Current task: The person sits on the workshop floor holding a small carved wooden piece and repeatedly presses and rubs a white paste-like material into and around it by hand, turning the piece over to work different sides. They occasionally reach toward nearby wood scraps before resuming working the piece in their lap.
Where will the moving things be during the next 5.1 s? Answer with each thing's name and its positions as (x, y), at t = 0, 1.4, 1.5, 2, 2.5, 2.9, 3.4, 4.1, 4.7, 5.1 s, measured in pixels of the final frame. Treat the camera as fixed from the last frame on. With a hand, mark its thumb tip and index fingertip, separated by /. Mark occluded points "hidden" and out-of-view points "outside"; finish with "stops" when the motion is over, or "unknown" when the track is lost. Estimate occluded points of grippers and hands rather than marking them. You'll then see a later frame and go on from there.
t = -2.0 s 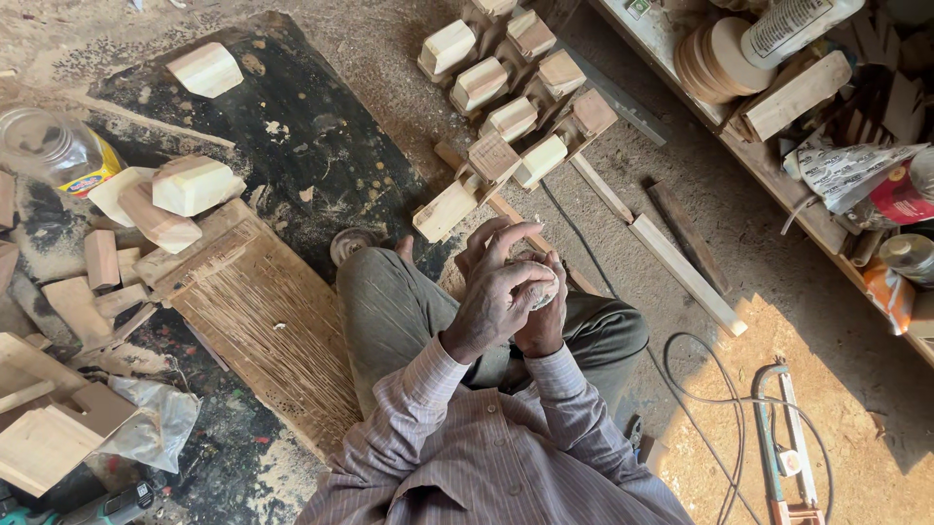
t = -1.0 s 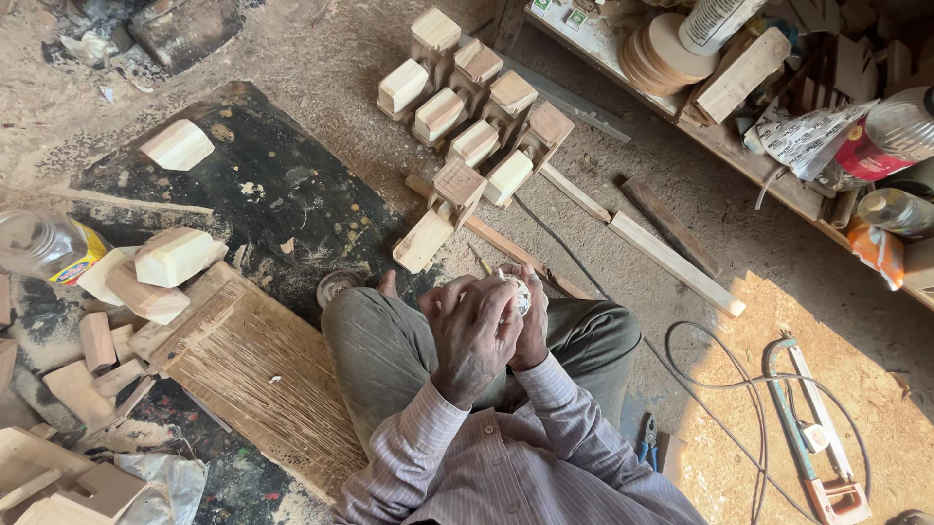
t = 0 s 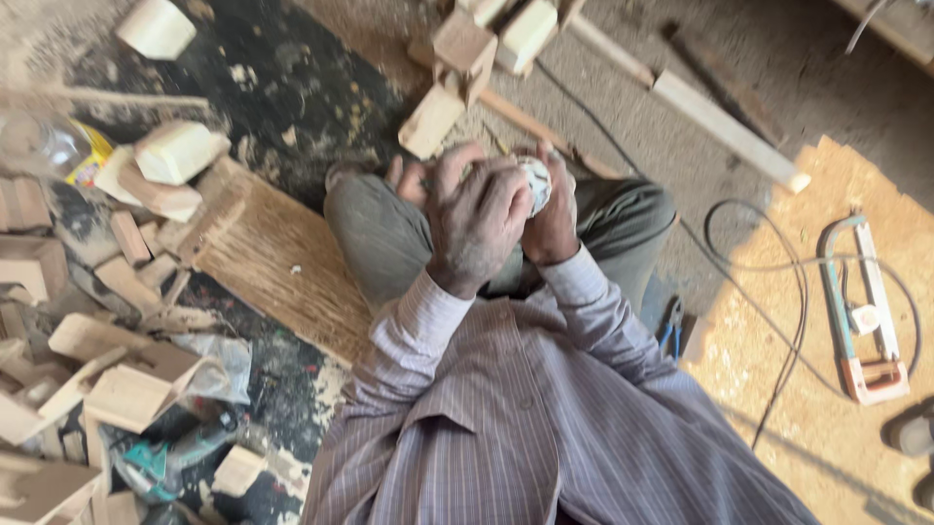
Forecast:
small glue-crusted plastic cup: (533, 185) (539, 188) (544, 189) (548, 189) (541, 193) (555, 196) (544, 194) (546, 191) (543, 193) (552, 192)
left hand: (523, 181)/(516, 182) (532, 184)/(532, 173) (538, 185)/(535, 169) (565, 190)/(552, 168) (546, 183)/(540, 169) (562, 204)/(557, 180) (559, 189)/(556, 181) (555, 197)/(552, 180) (546, 196)/(536, 189) (523, 195)/(518, 189)
right hand: (533, 159)/(517, 157) (549, 161)/(529, 161) (543, 165)/(531, 158) (543, 172)/(534, 161) (532, 174)/(532, 164) (566, 165)/(533, 163) (573, 167)/(536, 168) (578, 169)/(545, 158) (583, 175)/(549, 167) (576, 172)/(550, 160)

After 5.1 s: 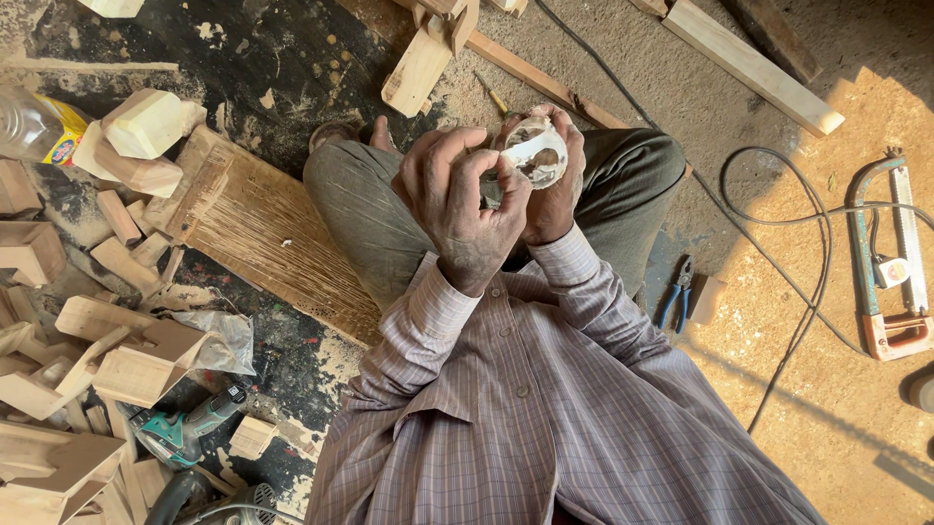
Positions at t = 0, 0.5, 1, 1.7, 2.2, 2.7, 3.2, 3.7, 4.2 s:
small glue-crusted plastic cup: (536, 153) (543, 151) (531, 150) (541, 145) (546, 143) (544, 146) (554, 159) (556, 167) (581, 156)
white scrap of dried glue: hidden hidden hidden hidden hidden hidden (526, 158) (515, 178) (291, 159)
left hand: (500, 160)/(492, 155) (540, 166)/(527, 142) (533, 148)/(523, 141) (534, 171)/(527, 166) (541, 177)/(537, 167) (542, 158)/(536, 142) (534, 154)/(523, 139) (521, 176)/(523, 152) (292, 164)/(285, 149)
right hand: (564, 128)/(537, 115) (532, 145)/(552, 111) (577, 127)/(545, 116) (525, 142)/(547, 117) (532, 139)/(557, 112) (523, 143)/(551, 112) (582, 116)/(545, 117) (590, 113)/(537, 131) (613, 105)/(562, 127)

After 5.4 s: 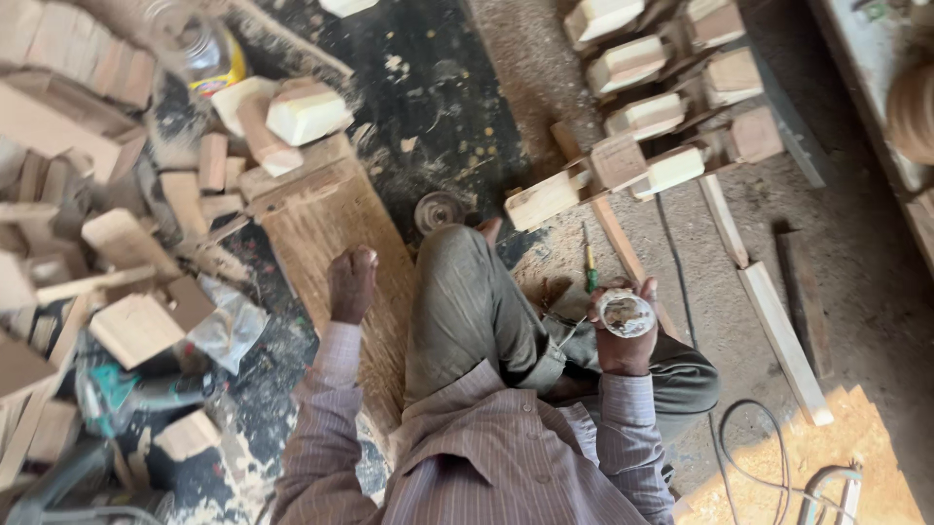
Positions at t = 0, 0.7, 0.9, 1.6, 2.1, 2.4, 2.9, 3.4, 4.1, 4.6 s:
small glue-crusted plastic cup: (626, 314) (610, 310) (611, 309) (622, 308) (632, 313) (646, 344) (652, 352) (646, 355) (655, 340) (649, 341)
white scrap of dried glue: hidden hidden hidden hidden hidden hidden hidden (660, 382) (632, 330) (563, 322)
left hand: (367, 245)/(374, 259) (381, 265)/(372, 276) (379, 263)/(376, 256) unknown
right hand: (658, 284)/(618, 284) (644, 283)/(608, 280) (646, 281)/(605, 283) (659, 279)/(614, 281) (696, 286)/(616, 276) (717, 309)/(630, 289) (721, 339)/(642, 310) (720, 336)/(651, 315) (709, 318)/(645, 308) (701, 316)/(641, 307)

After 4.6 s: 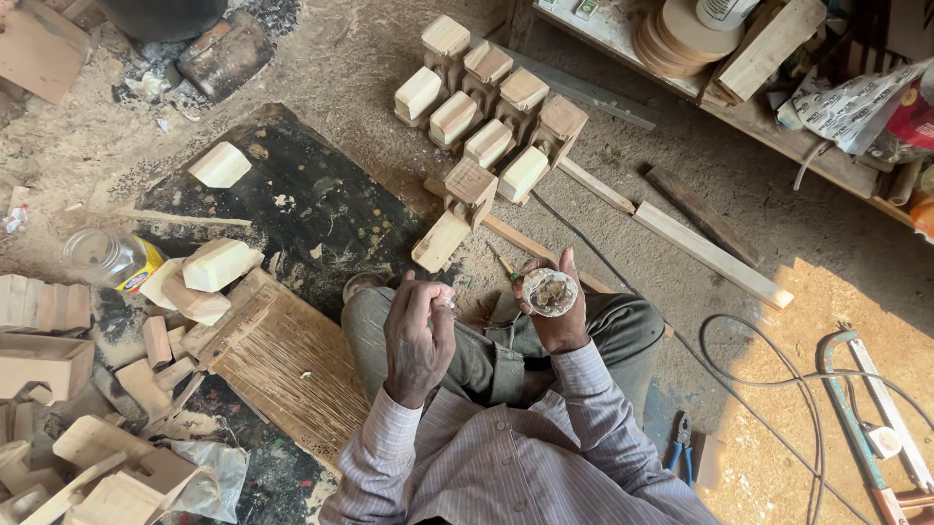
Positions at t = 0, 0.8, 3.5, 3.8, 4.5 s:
small glue-crusted plastic cup: (550, 293) (542, 291) (544, 287) (548, 292) (518, 279)
white scrap of dried glue: (448, 303) (360, 328) (35, 369) hidden hidden
left hand: (438, 296)/(443, 287) (361, 337)/(362, 319) (24, 366)/(24, 336) (135, 182)/(127, 203) (510, 334)/(478, 283)
right hand: (575, 252)/(528, 271) (561, 251)/(521, 271) (555, 245)/(517, 265) (561, 251)/(523, 271) (556, 239)/(498, 250)

